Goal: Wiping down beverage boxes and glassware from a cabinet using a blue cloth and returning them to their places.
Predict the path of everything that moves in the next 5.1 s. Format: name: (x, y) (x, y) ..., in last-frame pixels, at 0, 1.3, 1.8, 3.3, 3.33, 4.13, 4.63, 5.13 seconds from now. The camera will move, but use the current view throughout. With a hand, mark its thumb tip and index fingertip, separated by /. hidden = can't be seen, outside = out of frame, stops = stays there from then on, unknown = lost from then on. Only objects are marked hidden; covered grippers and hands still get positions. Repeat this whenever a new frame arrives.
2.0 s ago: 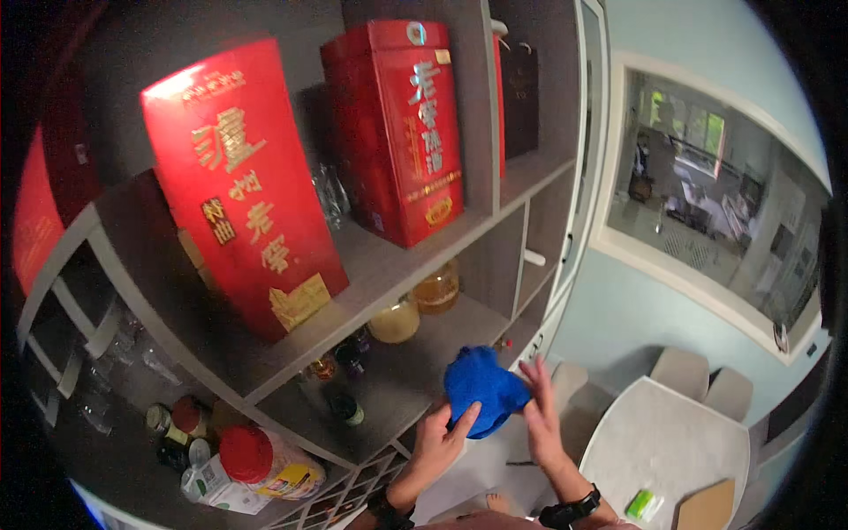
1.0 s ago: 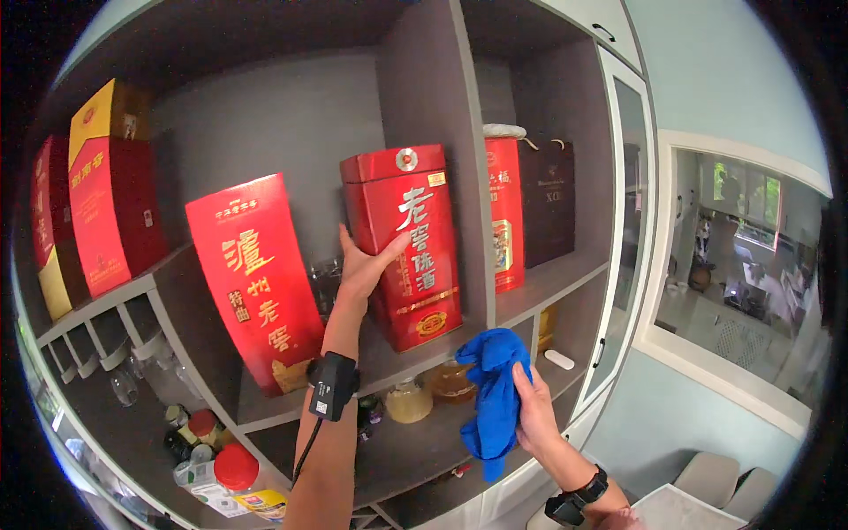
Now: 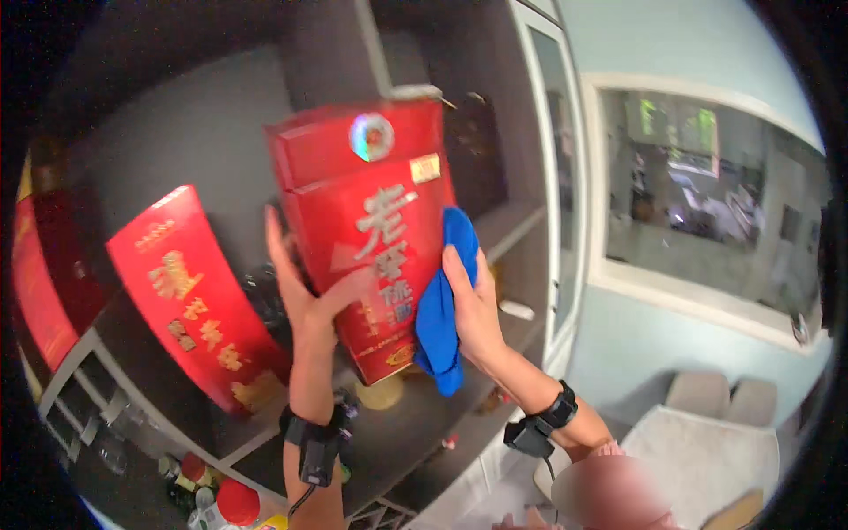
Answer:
blue cloth: (444, 307) outside outside (642, 525) (630, 523) (647, 519) outside outside
red liquor tin with silver lettering: (371, 238) (695, 507) outside outside outside outside outside outside
left hand: (361, 269)/(279, 211) outside/(678, 480) outside/(654, 507) outside/(625, 521) outside/(622, 525) outside/(624, 525) outside/(619, 519) (608, 513)/(613, 519)
right hand: (451, 252)/(445, 233) (729, 515)/(720, 506) outside outside/(639, 524) outside/(634, 528) outside/(644, 516) outside outside

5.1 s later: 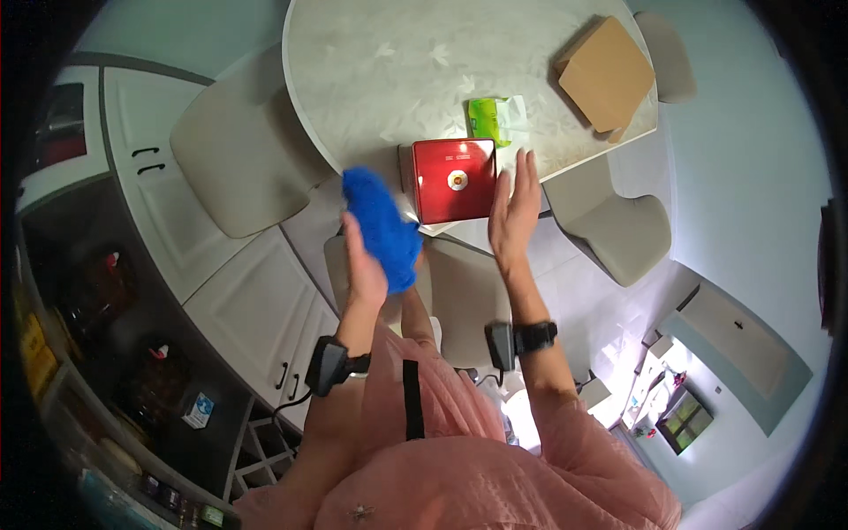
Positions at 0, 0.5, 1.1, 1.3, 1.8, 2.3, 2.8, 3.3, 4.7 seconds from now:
blue cloth: (382, 229) (403, 206) (443, 150) (415, 123) (389, 190) (456, 266) (317, 296) (210, 430) hidden
red liquor tin with silver lettering: (450, 180) (443, 185) (453, 194) (444, 190) (442, 187) (437, 186) (433, 176) stops
left hand: (343, 215)/(372, 197) (401, 200)/(407, 194) (450, 145)/(458, 145) (448, 153)/(457, 153) (396, 189)/(409, 187) (424, 245)/(458, 239) (279, 320)/(312, 274) unknown
right hand: (496, 178)/(514, 153) (485, 158)/(501, 141) (482, 173)/(500, 153) (477, 175)/(498, 152) (476, 175)/(497, 156) (474, 159)/(490, 143) (428, 272)/(403, 187) (214, 437)/(190, 396) unknown

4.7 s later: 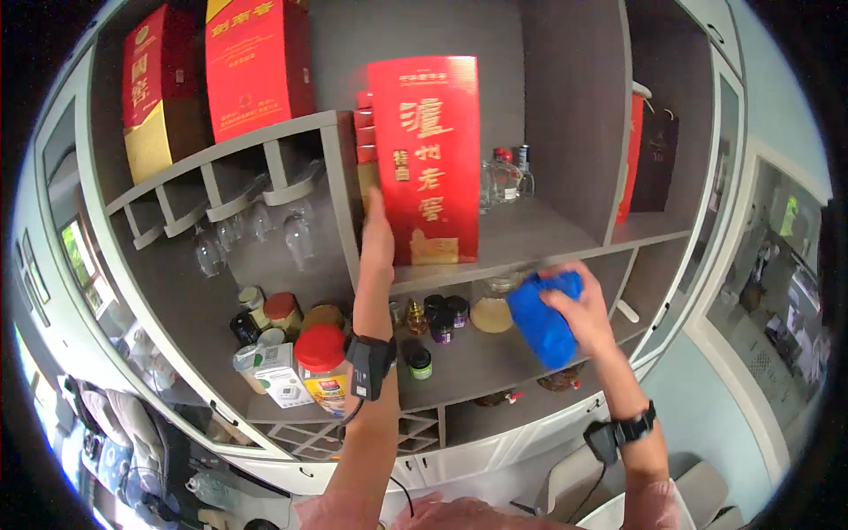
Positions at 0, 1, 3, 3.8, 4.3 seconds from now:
blue cloth: (543, 315) (597, 393) outside outside outside
tall red liquor box with gold lettering: (425, 162) (594, 277) outside outside outside
left hand: (374, 185)/(389, 184) (538, 315)/(531, 261) outside outside outside
right hand: (545, 298)/(553, 270) (610, 357)/(641, 315) outside outside outside

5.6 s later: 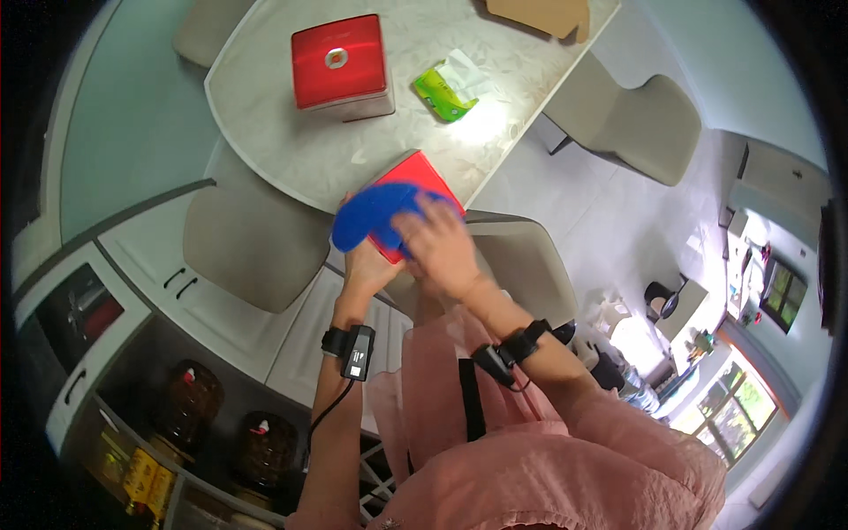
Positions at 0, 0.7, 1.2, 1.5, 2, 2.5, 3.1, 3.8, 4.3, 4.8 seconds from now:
blue cloth: (378, 215) (397, 168) (420, 161) (314, 225) (368, 169) (361, 219) (434, 178) (465, 158) (411, 191) (359, 265)
tall red liquor box with gold lettering: (413, 199) (386, 215) (363, 207) (346, 195) (319, 219) (319, 228) (365, 234) (438, 211) (453, 166) hidden
left hand: (405, 247)/(357, 196) (380, 260)/(348, 201) (372, 277)/(297, 245) (305, 259)/(261, 253) (293, 270)/(299, 263) (304, 282)/(307, 273) (363, 296)/(290, 263) (448, 243)/(449, 176) (466, 212)/(391, 199) (303, 315)/(347, 263)
right hand: (417, 241)/(402, 210) (403, 174)/(396, 158) (431, 172)/(417, 171) (334, 262)/(335, 228) (364, 189)/(369, 184) (368, 202)/(361, 199) (438, 158)/(419, 163) (476, 154)/(468, 159) (445, 186)/(439, 186) (389, 154)/(311, 196)

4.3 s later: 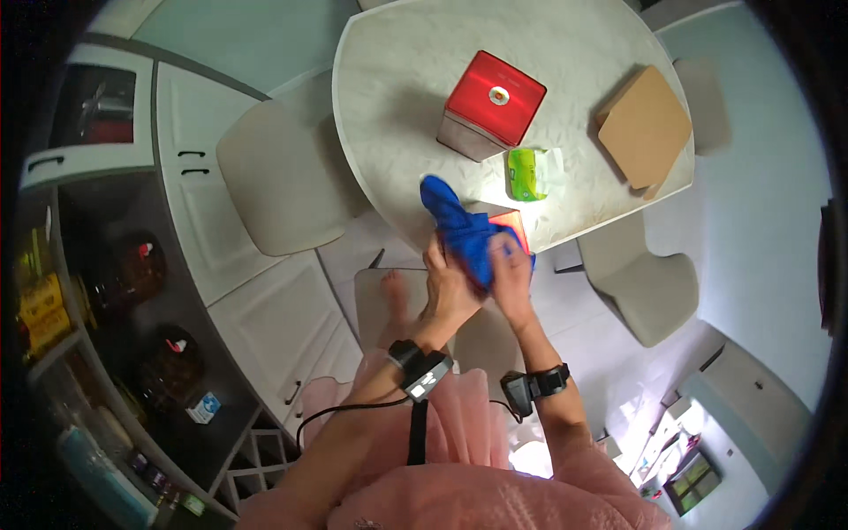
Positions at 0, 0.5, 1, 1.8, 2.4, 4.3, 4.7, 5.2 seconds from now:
blue cloth: (464, 232) (437, 260) (120, 481) hidden hidden hidden hidden hidden
left hand: (489, 275)/(443, 228) (342, 271)/(400, 253) (159, 513)/(153, 506) unknown
right hand: (494, 245)/(486, 242) (540, 200)/(454, 184) unknown

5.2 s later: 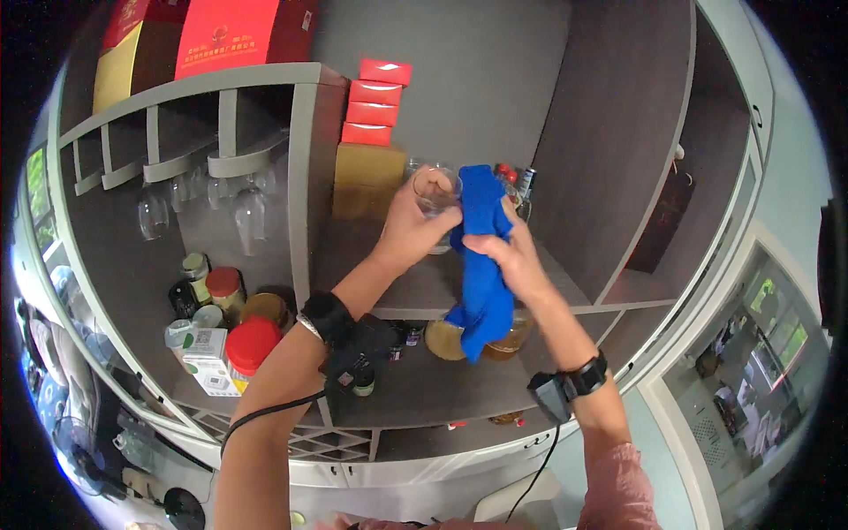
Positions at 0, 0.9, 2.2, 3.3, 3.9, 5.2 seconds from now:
blue cloth: (482, 262) (500, 266) outside outside outside outside
clear drinking glass: (436, 195) (432, 203) (635, 504) outside outside hidden
left hand: (459, 217)/(452, 195) (415, 158)/(419, 166) (623, 497)/(635, 482) outside outside outside
right hand: (471, 233)/(470, 200) (489, 241)/(482, 227) outside outside outside outside

